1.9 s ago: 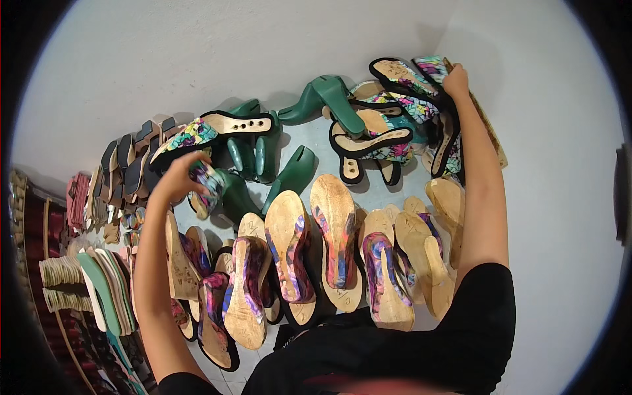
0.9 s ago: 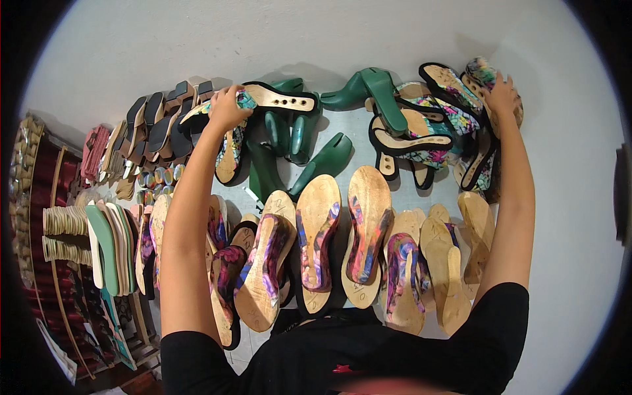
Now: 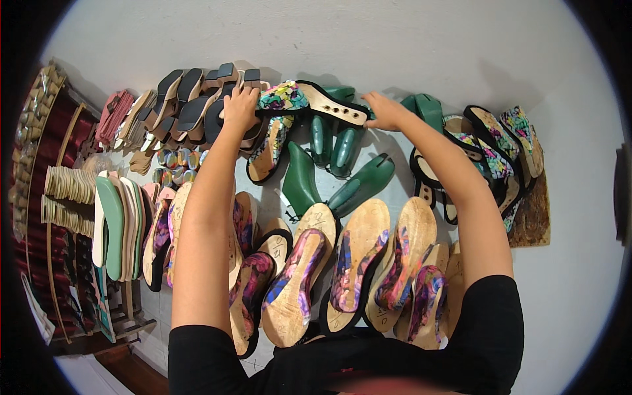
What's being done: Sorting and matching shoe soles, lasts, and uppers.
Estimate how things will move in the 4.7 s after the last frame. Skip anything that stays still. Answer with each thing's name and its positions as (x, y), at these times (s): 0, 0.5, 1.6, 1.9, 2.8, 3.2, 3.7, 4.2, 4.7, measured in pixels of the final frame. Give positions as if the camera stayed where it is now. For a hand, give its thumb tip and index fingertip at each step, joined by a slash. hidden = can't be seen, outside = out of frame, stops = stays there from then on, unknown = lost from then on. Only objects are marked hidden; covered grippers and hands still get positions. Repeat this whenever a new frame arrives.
black-trimmed floral wedge sole: (267, 100) (288, 56) (500, 157) (505, 171) (492, 157) (484, 166) (477, 163) (490, 172) (490, 172)
black-trimmed wooden sole with holes: (333, 105) (333, 95) (509, 204) (506, 209) (485, 215) stops
black-trimmed floral wedge sole: (269, 148) (269, 148) (269, 148) (269, 148) (269, 148) (269, 148) (276, 136) (342, 90) (511, 127)
left hand: (258, 122)/(257, 88) (283, 78)/(265, 71) (513, 192)/(503, 165) (501, 187)/(494, 182) (313, 138)/(308, 110) (318, 162)/(321, 128) (285, 126)/(287, 107) (342, 78)/(348, 40) (464, 119)/(452, 100)
right hand: (367, 122)/(363, 98) (358, 119)/(369, 100) (517, 194)/(516, 190) (501, 200)/(511, 185) (497, 194)/(518, 173) (491, 189)/(514, 161) (492, 175)/(495, 150) (435, 146)/(449, 104) (511, 155)/(524, 135)

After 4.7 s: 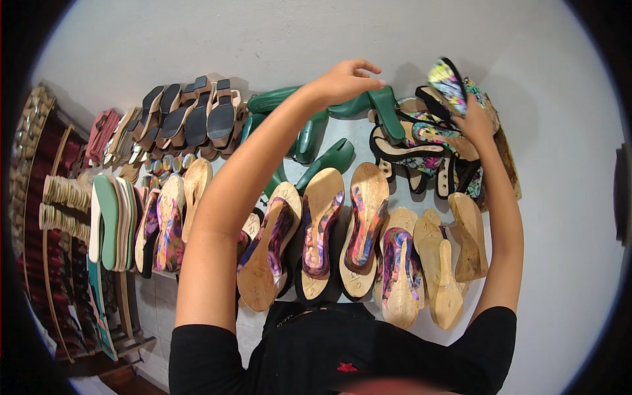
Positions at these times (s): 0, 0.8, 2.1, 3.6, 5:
black-trimmed floral wedge sole: (451, 91) (456, 116) stops
green plastic shoe last: (275, 99) (275, 99) (272, 100) (335, 74) (280, 110)
green plastic shoe last: (285, 131) (285, 131) (285, 131) (287, 125) (225, 130)
left hand: (384, 83)/(378, 73) (252, 122)/(245, 124) (263, 150)/(256, 140) (297, 151)/(281, 135) (283, 155)/(272, 155)
right hand: (458, 117)/(468, 97) (384, 114)/(389, 91) (293, 108)/(294, 89) (369, 87)/(362, 61) (274, 116)/(277, 107)

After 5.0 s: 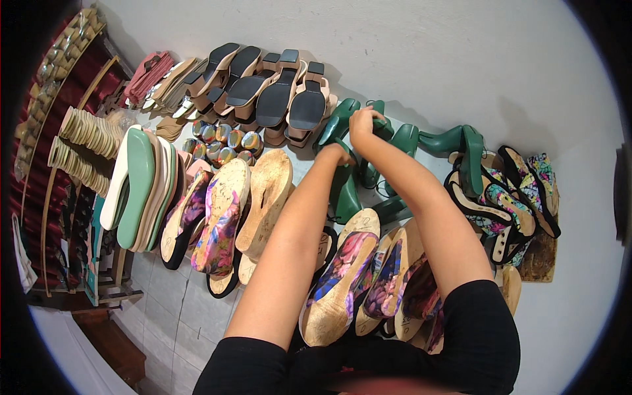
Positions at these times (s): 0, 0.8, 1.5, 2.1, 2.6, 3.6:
green plastic shoe last: (378, 122) (361, 119) (357, 128) stops
green plastic shoe last: (369, 168) (369, 168) (385, 146) (374, 150) stops
green plastic shoe last: (402, 148) (402, 148) (402, 148) (402, 148) (405, 160) (431, 163)
green plastic shoe last: (345, 190) (334, 181) (325, 96) (298, 76) (328, 83) (372, 110)
left hand: (355, 165)/(340, 160) (345, 162)/(328, 156) (340, 91)/(319, 80) (314, 76)/(296, 59) (338, 82)/(318, 65) (377, 125)/(368, 92)
right hand: (360, 122)/(365, 113) (350, 145)/(352, 122) (346, 139)/(360, 118) (352, 143)/(363, 107) (384, 158)/(406, 140) (405, 116)/(414, 129)

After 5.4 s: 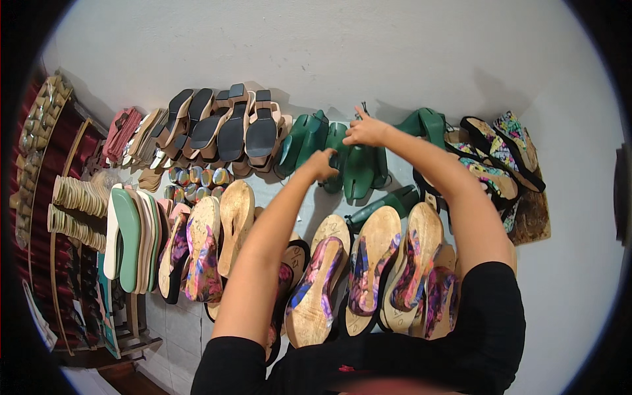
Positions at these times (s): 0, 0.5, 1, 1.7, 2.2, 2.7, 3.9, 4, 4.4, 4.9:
green plastic shoe last: (335, 153) (331, 148) (334, 136) (336, 138) (337, 137) (337, 137) (337, 137) (336, 137) (339, 134) (342, 137)
green plastic shoe last: (379, 166) (379, 166) (379, 166) (379, 166) (387, 146) (385, 152) (385, 149) (385, 149) (387, 155) (398, 150)
green plastic shoe last: (358, 166) (352, 165) (354, 161) (356, 154) (358, 153) (356, 164) (356, 150) stops
left hand: (332, 172)/(333, 151) (329, 174)/(337, 147) (337, 161)/(339, 133) (345, 185)/(347, 142) (360, 168)/(359, 128) (355, 174)/(359, 133) (361, 159)/(360, 119) (361, 158)/(361, 118) (356, 160)/(358, 119) (364, 153)/(366, 122)
right hand: (356, 139)/(352, 141) (349, 137)/(344, 137) (348, 130)/(345, 127) (403, 135)/(417, 109) (375, 156)/(384, 135) (374, 167)/(380, 148) (377, 155)/(382, 140) (377, 155)/(382, 138) (372, 159)/(383, 146) (386, 148)/(393, 136)

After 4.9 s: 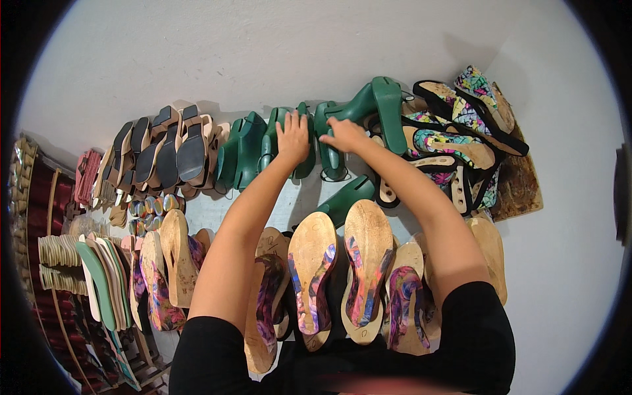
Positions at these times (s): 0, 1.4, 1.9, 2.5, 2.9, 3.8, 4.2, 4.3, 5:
green plastic shoe last: (273, 138) (214, 158) stops
green plastic shoe last: (330, 141) (276, 152) stops
green plastic shoe last: (303, 143) (267, 149) stops
green plastic shoe last: (346, 198) (346, 198) (346, 198) (346, 198) (346, 198) (346, 198) (333, 209) (333, 209) (317, 166)
green plastic shoe last: (390, 115) (239, 122) (229, 130) (230, 135) (230, 130) (231, 137) stops
green plastic shoe last: (354, 106) (354, 106) (359, 105) (351, 107) (313, 120) (258, 126) (256, 126) (257, 126) (262, 127)
left hand: (310, 147)/(304, 113) (248, 135)/(227, 121) (233, 145)/(218, 125) (234, 138)/(222, 123) (233, 126)/(231, 119) (272, 160)/(259, 132) (291, 163)/(289, 141) (291, 165)/(289, 145) (278, 155)/(276, 160)
right hand: (330, 137)/(337, 123) (258, 126)/(260, 115) (340, 99)/(343, 82) (385, 106)/(377, 91) (323, 114)/(334, 101) (333, 142)/(335, 140) (369, 205)/(351, 181) (367, 207)/(350, 183) (367, 163)/(350, 136)

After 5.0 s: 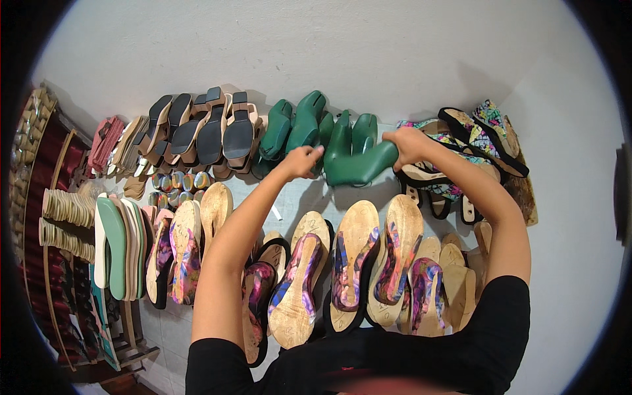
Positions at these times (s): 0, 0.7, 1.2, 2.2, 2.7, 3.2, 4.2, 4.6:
green plastic shoe last: (359, 165) (355, 129) (357, 130) (364, 138) stops
plain wooden sole with holes: hidden hidden hidden hidden (497, 252) (478, 227) (492, 254) (508, 262)
left hand: (322, 151)/(315, 156) (357, 140)/(360, 145) (357, 152)/(350, 145) (505, 206)/(498, 203) (506, 306)/(494, 303) (485, 321)/(489, 312) (522, 234)/(516, 228) (496, 169)/(504, 148)
right hand: (398, 169)/(386, 145) (360, 141)/(356, 146) (357, 146)/(371, 135) (530, 259)/(529, 242) (508, 267)/(506, 255) (473, 237)/(483, 232) (500, 254)/(499, 257) (514, 269)/(513, 266)

